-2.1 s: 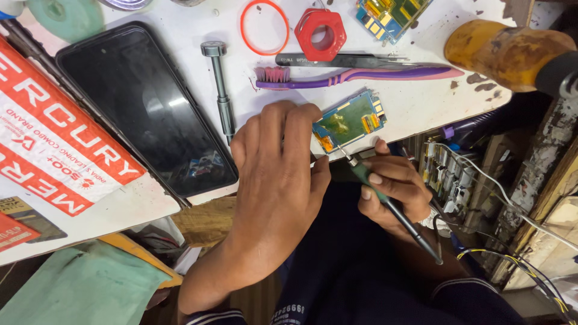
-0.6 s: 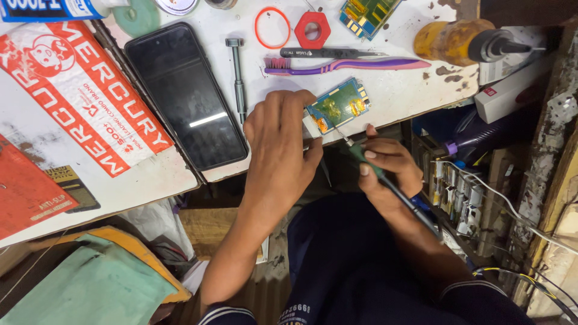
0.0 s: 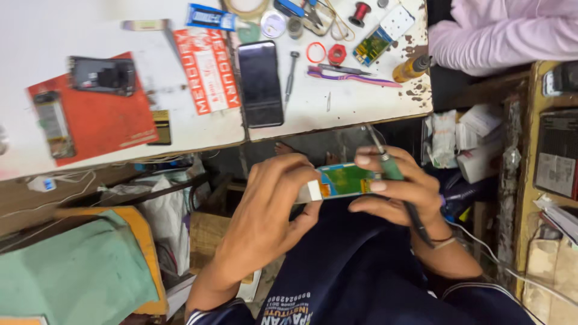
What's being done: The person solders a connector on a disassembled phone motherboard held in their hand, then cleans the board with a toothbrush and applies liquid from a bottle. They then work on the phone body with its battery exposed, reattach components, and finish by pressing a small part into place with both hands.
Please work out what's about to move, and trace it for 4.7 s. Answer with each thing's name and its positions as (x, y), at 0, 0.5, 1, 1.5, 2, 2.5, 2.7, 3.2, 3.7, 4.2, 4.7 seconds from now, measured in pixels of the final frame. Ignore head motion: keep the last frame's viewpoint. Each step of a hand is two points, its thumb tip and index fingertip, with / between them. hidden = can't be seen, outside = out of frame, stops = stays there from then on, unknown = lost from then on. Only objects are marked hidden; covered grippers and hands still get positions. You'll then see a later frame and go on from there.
green phone circuit board with attached display: (336, 183) (345, 230) (350, 239) (354, 244) (358, 249) (365, 256) (367, 256) (376, 253) (358, 200) (370, 201) (368, 207)
green and black soldering iron: (400, 188) (431, 215) (437, 216) (443, 222) (447, 227) (457, 237) (460, 237) (465, 236) (474, 253) (460, 287) (450, 290)
left hand: (317, 203)/(313, 170) (325, 262)/(318, 261) (331, 276)/(321, 273) (335, 281)/(326, 280) (339, 286)/(332, 291) (351, 288)/(339, 280) (352, 288)/(338, 272) (360, 286)/(352, 264) (338, 219)/(326, 211) (349, 216)/(330, 237) (347, 222)/(326, 245)
right hand: (353, 209)/(374, 181) (368, 231)/(407, 213) (372, 235)/(413, 212) (374, 242)/(416, 219) (377, 247)/(422, 225) (391, 265)/(434, 233) (395, 267)/(439, 234) (399, 266)/(447, 234) (443, 258)/(461, 229) (410, 259)/(431, 250) (402, 259)/(423, 251)

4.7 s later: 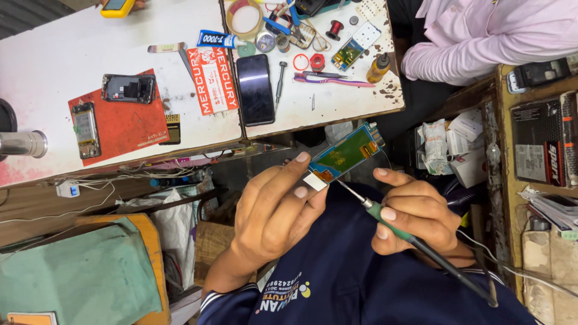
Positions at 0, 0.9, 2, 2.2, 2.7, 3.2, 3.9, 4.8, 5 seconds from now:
green phone circuit board with attached display: (334, 162) (334, 169) (335, 169) (334, 168) (336, 171) stops
left hand: (323, 182)/(299, 188) (327, 192)/(291, 190) (329, 194)/(287, 196) (330, 193)/(289, 196) (330, 195)/(291, 199) (331, 195)/(291, 199) (332, 199)/(286, 206) (326, 200)/(316, 193) (328, 202)/(314, 195)

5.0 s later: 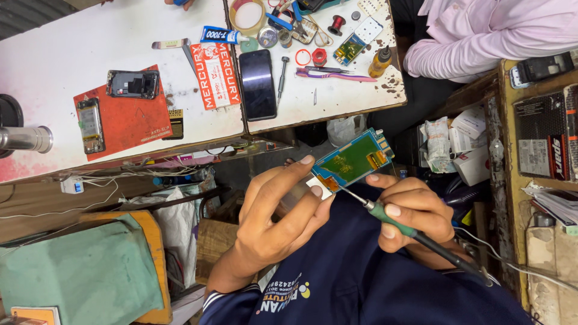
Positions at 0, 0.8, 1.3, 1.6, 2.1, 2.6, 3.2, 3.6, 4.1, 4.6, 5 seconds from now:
green and black soldering iron: (415, 234) (405, 234) (403, 235) (402, 233) (405, 235) (403, 235) stops
left hand: (330, 197)/(316, 188) (333, 193)/(306, 194) (336, 191)/(305, 193) (337, 189)/(308, 190) (337, 188)/(308, 191) (338, 191)/(306, 194) (340, 190)/(300, 202) (341, 189)/(299, 200) (338, 189)/(298, 203) (334, 191)/(296, 208) (335, 190)/(297, 201)
right hand: (381, 225)/(392, 207) (373, 223)/(387, 208) stops

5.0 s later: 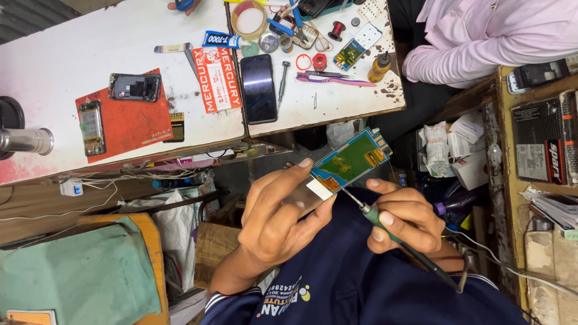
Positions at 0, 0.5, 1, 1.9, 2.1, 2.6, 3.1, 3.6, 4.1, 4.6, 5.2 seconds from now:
right hand: (371, 224)/(387, 214) (368, 226)/(387, 211) (366, 226)/(384, 210) (360, 223)/(378, 213) (363, 222)/(379, 212) (364, 220)/(379, 211) (365, 223)/(380, 212) (363, 224)/(380, 217) (362, 224)/(379, 217) (361, 225)/(378, 217) (358, 227)/(375, 217)

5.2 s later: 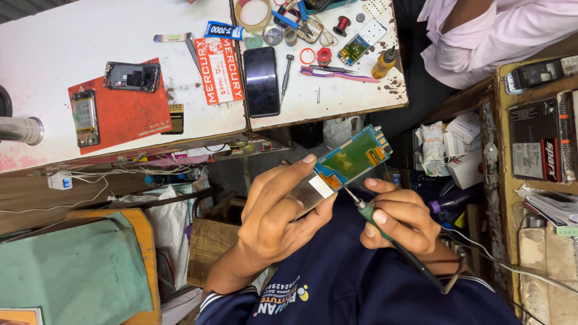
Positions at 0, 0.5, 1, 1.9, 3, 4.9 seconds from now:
green phone circuit board with attached display: (337, 166) (336, 166) (335, 166) (339, 173) (413, 158) (374, 147)
green and black soldering iron: (394, 240) (394, 241) (395, 243) (456, 222) (574, 301) hidden
left hand: (337, 191)/(295, 200) (335, 190)/(295, 199) (334, 190)/(296, 197) (339, 195)/(292, 199) (396, 174)/(375, 159) (363, 157)/(370, 126)
right hand: (362, 223)/(379, 213) (363, 221)/(379, 213) (364, 223)/(382, 214) (434, 222)/(454, 209) (561, 281)/(570, 264) outside

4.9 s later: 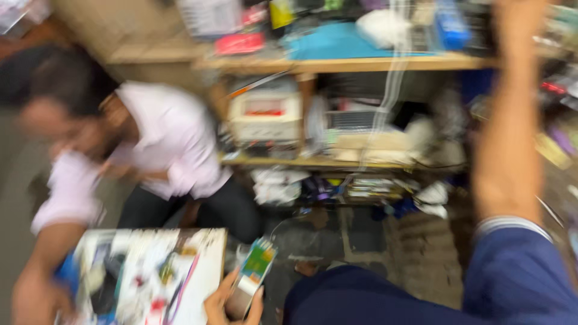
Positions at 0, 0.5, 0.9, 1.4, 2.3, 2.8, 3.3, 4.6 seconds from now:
green phone circuit board with attached display: (252, 274) (261, 301) outside outside outside outside outside outside
yellow bottle with black nozzle: (187, 244) (187, 244) (199, 243) outside outside outside outside outside
left hand: (260, 286)/(232, 277) (272, 315)/outside outside outside outside outside outside outside
right hand: (500, 10)/(518, 4) (283, 181)/(282, 152) (209, 247)/(194, 235) outside/(240, 302) outside outside outside outside

